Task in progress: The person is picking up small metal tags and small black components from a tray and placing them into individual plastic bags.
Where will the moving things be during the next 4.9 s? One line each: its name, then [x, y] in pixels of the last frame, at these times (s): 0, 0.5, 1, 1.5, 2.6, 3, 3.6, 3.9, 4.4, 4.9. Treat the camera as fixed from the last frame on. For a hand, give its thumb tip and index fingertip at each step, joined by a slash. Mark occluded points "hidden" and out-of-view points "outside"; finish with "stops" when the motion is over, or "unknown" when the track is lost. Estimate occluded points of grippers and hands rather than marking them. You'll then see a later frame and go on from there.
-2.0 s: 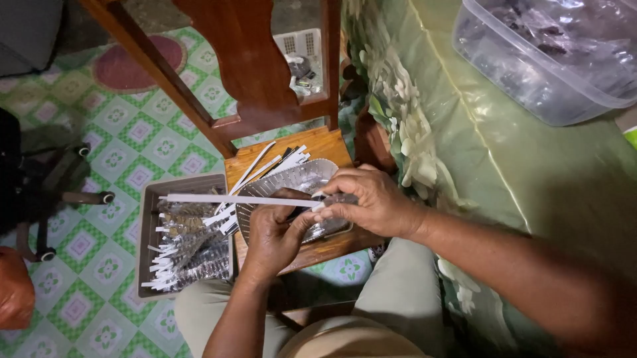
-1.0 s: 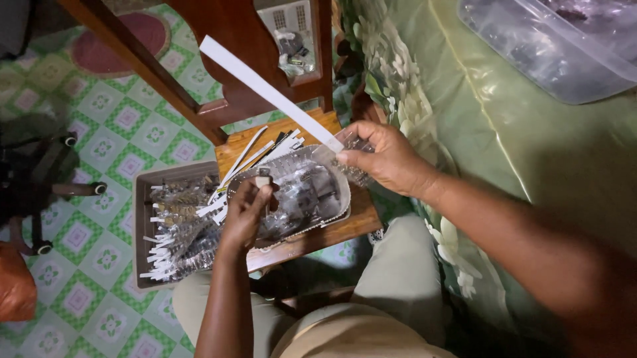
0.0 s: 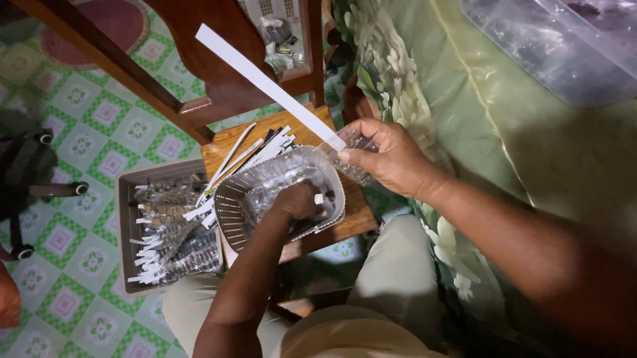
white cardboard strip with small plastic packets attached: [283, 98] [283, 99] [285, 96] [285, 95] [282, 98] [279, 97] [281, 99] [280, 99] [273, 110] [249, 128]
small white and black stapler: [317, 199] [302, 185] [285, 179] [287, 179] [304, 188] [293, 183] [296, 178] [288, 183] [263, 201] [250, 221]
left hand: [321, 210]/[320, 197] [312, 198]/[308, 187] [304, 193]/[299, 182] [301, 188]/[295, 180] [315, 204]/[305, 189] [309, 195]/[298, 187] [309, 192]/[302, 178] [299, 197]/[294, 182] [290, 214]/[273, 198] [290, 224]/[265, 213]
right hand: [338, 153]/[338, 135] [339, 152]/[339, 135] [338, 150]/[339, 133] [340, 148]/[340, 131] [339, 149]/[337, 132] [339, 148]/[338, 130] [339, 148]/[339, 129] [338, 148]/[337, 130] [348, 156]/[328, 164] [316, 221]/[309, 193]

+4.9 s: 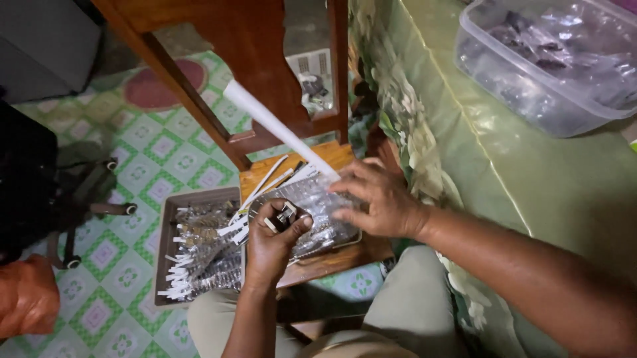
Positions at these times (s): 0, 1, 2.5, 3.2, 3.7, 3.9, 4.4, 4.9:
white cardboard strip with small plastic packets attached: [289, 138] [274, 178] [266, 190] [263, 189] [272, 181] [270, 181] [261, 210] [253, 227]
small white and black stapler: [281, 217] [279, 251] [272, 235] [278, 238] [255, 238] [257, 237] [278, 244] [295, 245]
left hand: [312, 222]/[293, 212] [305, 251]/[292, 246] [298, 221]/[275, 221] [303, 220]/[283, 221] [270, 222]/[260, 217] [262, 237]/[270, 214] [297, 257]/[276, 225] [312, 251]/[289, 226]
right hand: [334, 215]/[330, 192] [327, 227]/[320, 228] [326, 233]/[307, 208] [319, 222]/[317, 212] [324, 216]/[320, 209] [326, 216]/[322, 210] [326, 227]/[320, 223] [325, 236]/[321, 228]

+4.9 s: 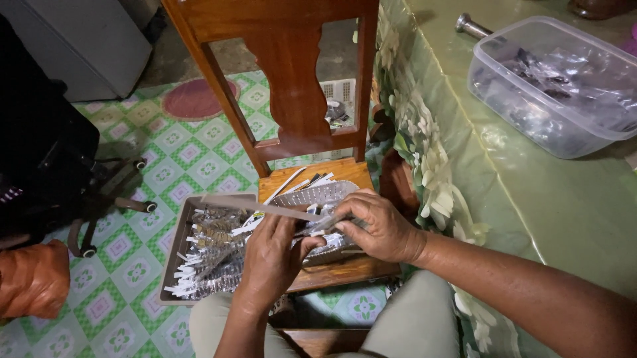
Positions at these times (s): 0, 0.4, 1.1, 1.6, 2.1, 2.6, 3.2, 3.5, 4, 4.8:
white cardboard strip with small plastic packets attached: [274, 210] [291, 227] [290, 233] [270, 225] [273, 232] [276, 218] [309, 154] [336, 134] [343, 128] [341, 130]
small white and black stapler: [310, 231] [304, 228] [316, 227] [317, 224] [321, 230] [314, 223] [281, 208] [293, 200] [331, 211] [341, 210]
left hand: [324, 239]/[306, 211] [318, 244]/[300, 211] [327, 244]/[312, 220] [327, 239]/[314, 221] [325, 242]/[319, 226] [322, 237]/[311, 226] [283, 213]/[285, 210] [292, 203]/[298, 208] [338, 218]/[335, 210] [347, 218]/[346, 210]
right hand: [337, 225]/[335, 218] [337, 227]/[337, 222] [334, 233]/[334, 228] [334, 233]/[334, 228] [331, 243]/[322, 220] [330, 234]/[323, 213] [349, 201]/[344, 177] [358, 179]/[359, 155] [364, 173]/[365, 150] [368, 175]/[369, 153]

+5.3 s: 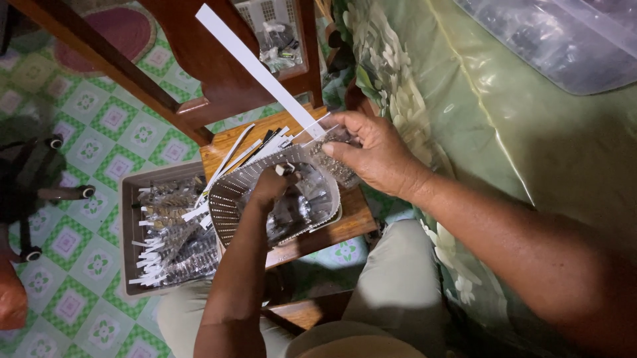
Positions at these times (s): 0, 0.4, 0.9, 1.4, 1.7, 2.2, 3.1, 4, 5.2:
white cardboard strip with small plastic packets attached: [276, 88] [292, 101] [246, 179] [257, 137] [255, 133] [243, 147] [235, 163] [250, 159] [237, 188]
small white and black stapler: [283, 170] [271, 182] [285, 213] [243, 216] [248, 218] [232, 222] [246, 201] [257, 209] [257, 217]
left hand: [300, 177]/[296, 173] [295, 186]/[289, 180] [312, 234]/[304, 212] [286, 216]/[270, 195] [283, 206]/[278, 199] [268, 216]/[262, 208] [272, 191]/[267, 191] [282, 191]/[276, 194] [281, 223]/[256, 199]
right hand: [324, 146]/[318, 117] [333, 142]/[317, 120] [317, 236]/[314, 211] [303, 191]/[302, 183] [298, 191]/[295, 181] [307, 188]/[280, 130] [305, 203]/[284, 174] [301, 189]/[296, 179] [299, 201]/[294, 196]

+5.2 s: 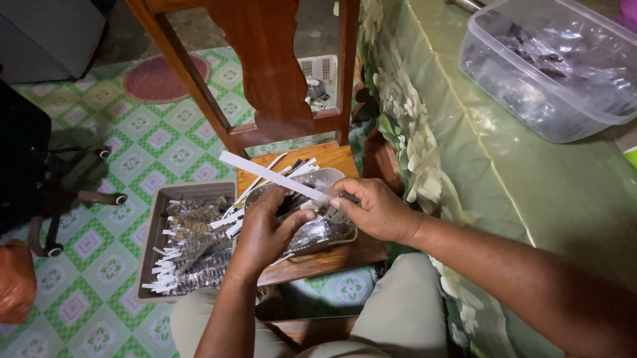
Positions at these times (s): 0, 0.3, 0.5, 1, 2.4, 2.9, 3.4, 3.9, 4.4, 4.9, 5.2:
white cardboard strip with small plastic packets attached: [287, 183] [278, 189] [274, 193] [280, 199] [325, 132] [331, 124] stops
small white and black stapler: [302, 205] [309, 204] [310, 203] [311, 206] [282, 190] [296, 199] [333, 204] [327, 197] [333, 192] [299, 217] [296, 212]
left hand: [321, 210]/[302, 192] [324, 213]/[306, 199] [322, 214]/[309, 199] [322, 218]/[310, 210] [290, 193]/[282, 192] [298, 210]/[295, 197] [330, 208]/[329, 200] [330, 204]/[330, 196] [342, 204]/[336, 200] [306, 228]/[298, 214] [303, 222]/[299, 210]
right hand: [333, 201]/[330, 196] [332, 205]/[327, 201] [330, 205]/[325, 199] [325, 218]/[321, 196] [343, 173]/[343, 151] [353, 165]/[352, 145] stops

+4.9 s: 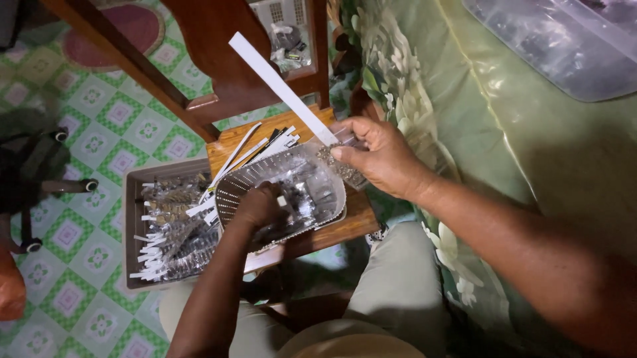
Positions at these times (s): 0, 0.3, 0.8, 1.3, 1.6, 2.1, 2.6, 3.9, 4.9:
white cardboard strip with small plastic packets attached: [296, 103] [297, 101] [295, 103] [302, 102] [300, 116] [280, 122] [288, 137] [282, 169] [266, 151]
small white and black stapler: [281, 200] [276, 194] [280, 206] [265, 186] [252, 194] [257, 212] [256, 207] [312, 221] [250, 201]
left hand: [289, 213]/[279, 196] [285, 206]/[280, 190] [280, 215]/[286, 202] [285, 197]/[282, 185] [288, 198]/[281, 188] [284, 194]/[277, 189] [277, 194]/[269, 188] [309, 223]/[303, 198] [284, 188]/[274, 181]
right hand: [331, 150]/[327, 126] [330, 148]/[327, 124] [332, 150]/[327, 127] [335, 149]/[327, 98] [342, 162]/[325, 164] [320, 188]/[305, 167] [328, 179]/[327, 172] [338, 192]/[331, 185] [317, 194]/[297, 167]

